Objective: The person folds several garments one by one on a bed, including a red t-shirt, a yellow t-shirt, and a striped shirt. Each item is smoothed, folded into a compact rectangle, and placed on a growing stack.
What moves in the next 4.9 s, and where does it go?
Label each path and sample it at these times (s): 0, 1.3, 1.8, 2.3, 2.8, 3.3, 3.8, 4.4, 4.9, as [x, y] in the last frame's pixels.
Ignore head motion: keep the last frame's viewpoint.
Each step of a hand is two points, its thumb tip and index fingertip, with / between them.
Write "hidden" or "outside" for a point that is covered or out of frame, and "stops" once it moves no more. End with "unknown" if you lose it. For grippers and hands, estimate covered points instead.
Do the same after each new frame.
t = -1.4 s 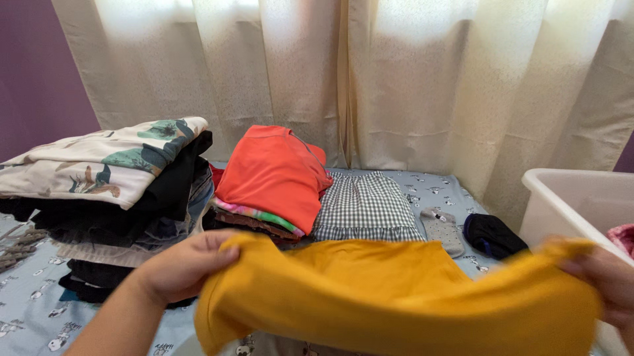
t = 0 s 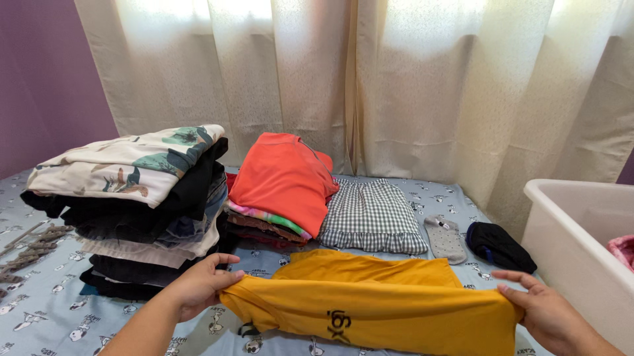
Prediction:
yellow t-shirt: [371, 302] [371, 306] [372, 310] [377, 303] [406, 231] [444, 235] [410, 228] [373, 260] [378, 285]
left hand: [242, 272]/[239, 264] [244, 298]/[250, 282] outside/[254, 311] [240, 289]/[251, 264] [234, 191]/[233, 188] [216, 126]/[224, 136] [258, 117]/[258, 120] [251, 247]/[252, 248] [244, 304]/[244, 300]
right hand: [505, 286]/[493, 281] [497, 299]/[492, 293] [507, 354]/[485, 337] [507, 312]/[505, 309] [592, 199]/[579, 196] outside [605, 142]/[590, 147] [521, 283]/[514, 290] [518, 315]/[520, 325]

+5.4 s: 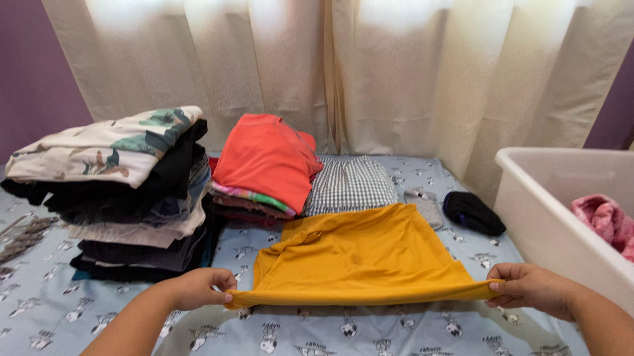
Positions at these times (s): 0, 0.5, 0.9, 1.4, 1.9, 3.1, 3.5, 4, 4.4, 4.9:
yellow t-shirt: [357, 262] [354, 285] [355, 277] [356, 266] [354, 262] [357, 261] [362, 300] [360, 299] [361, 300] [367, 301]
left hand: [230, 301]/[232, 296] [200, 354]/[213, 351] [266, 281]/[260, 259] [299, 253]/[275, 228] [305, 225]/[287, 214] [270, 222]/[282, 209] [258, 321]/[272, 315] [263, 301]/[290, 273] [274, 282]/[296, 250] [272, 301]/[278, 271]
right hand: [486, 282]/[489, 291] [506, 343]/[503, 336] [456, 288]/[453, 276] [416, 260]/[422, 238] [413, 252]/[415, 217] [474, 245]/[466, 227] [491, 320]/[483, 316] [438, 286]/[433, 284] [334, 277]/[331, 271] [330, 305]/[325, 282]

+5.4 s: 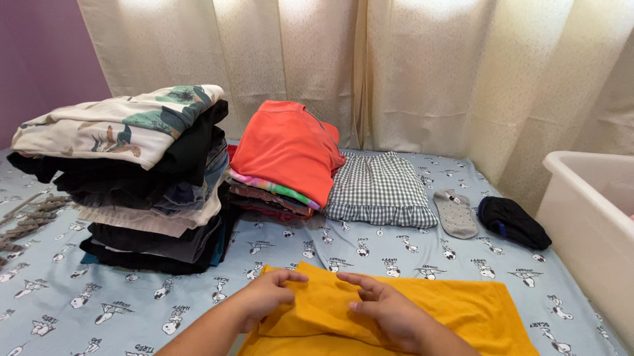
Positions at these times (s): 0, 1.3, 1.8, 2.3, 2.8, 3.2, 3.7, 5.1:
yellow t-shirt: [396, 316] [397, 320] [392, 326] [398, 325] [369, 317] [333, 307] [316, 314] [316, 305]
left hand: [290, 307]/[304, 286] [350, 323]/[340, 284] [360, 331]/[351, 288] [357, 314]/[344, 275] [341, 258]/[358, 273] [315, 277]/[316, 255] [270, 311]/[248, 268] [371, 301]/[350, 265]
right hand: [352, 311]/[338, 283] [485, 315]/[511, 296] [492, 321]/[510, 334] [504, 298]/[498, 296] [381, 274]/[371, 255] [363, 294]/[358, 275] [363, 321]/[362, 285] [377, 341]/[382, 330]

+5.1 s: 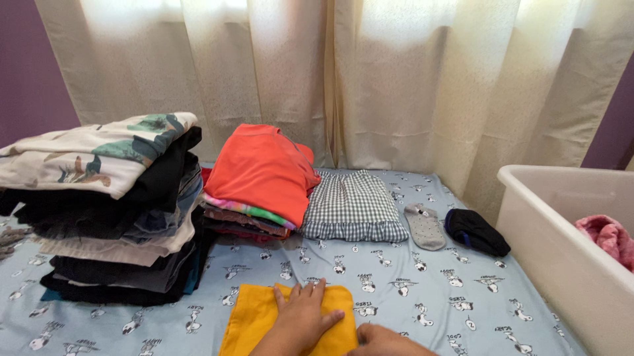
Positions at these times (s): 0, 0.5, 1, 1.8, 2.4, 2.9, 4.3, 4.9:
yellow t-shirt: [287, 321] [290, 317] [355, 284] [375, 276] [307, 254] [276, 198] [268, 153] [260, 156]
left hand: [340, 313]/[320, 279] [337, 295]/[317, 283] [329, 233]/[325, 210] [318, 222]/[319, 209] [252, 241]/[273, 221] [237, 203]/[242, 189] [239, 162]/[237, 158] [248, 181]/[264, 162]
right hand: [347, 353]/[353, 341] [347, 355]/[342, 350] [403, 264]/[403, 260] [422, 216]/[418, 217] [380, 238]/[376, 227] [344, 203]/[348, 202] [299, 190]/[297, 182] [282, 197]/[278, 198]

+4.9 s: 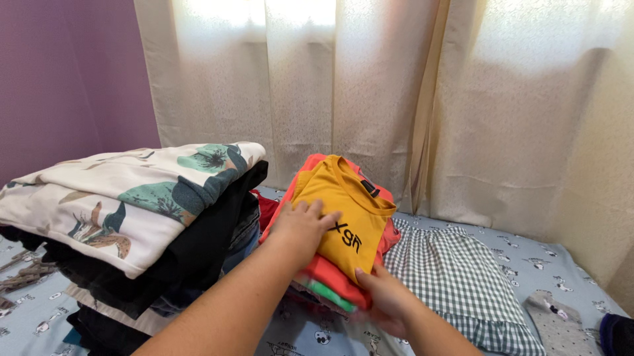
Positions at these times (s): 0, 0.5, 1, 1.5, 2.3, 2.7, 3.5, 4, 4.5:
yellow t-shirt: [339, 216] [320, 205] [323, 208] [308, 212] [318, 235] [318, 235] hidden hidden hidden
left hand: [314, 237]/[338, 213] [293, 241]/[305, 211] [308, 236]/[313, 214] [368, 238]/[383, 200] outside unknown
right hand: [356, 266]/[349, 262] [335, 250]/[351, 234] [356, 253]/[373, 241] [422, 247]/[436, 231] outside outside unknown

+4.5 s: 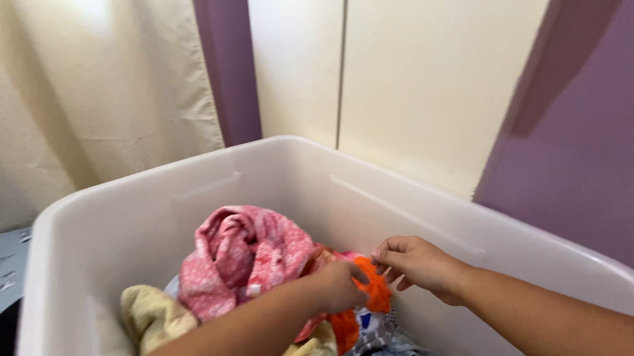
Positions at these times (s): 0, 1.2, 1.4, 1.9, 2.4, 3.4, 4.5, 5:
gray striped shirt: [374, 338] [374, 338] [384, 335] [391, 332] [409, 323] [367, 350] hidden hidden
left hand: [360, 302]/[361, 286] outside [381, 354]/outside [383, 348]/outside [404, 258]/[408, 253] outside/[352, 320] unknown
right hand: [379, 255]/[376, 267] [397, 258]/[397, 268] [400, 260]/[398, 270] [400, 257]/[403, 265] [424, 303]/[415, 278] [384, 125]/[373, 153] unknown

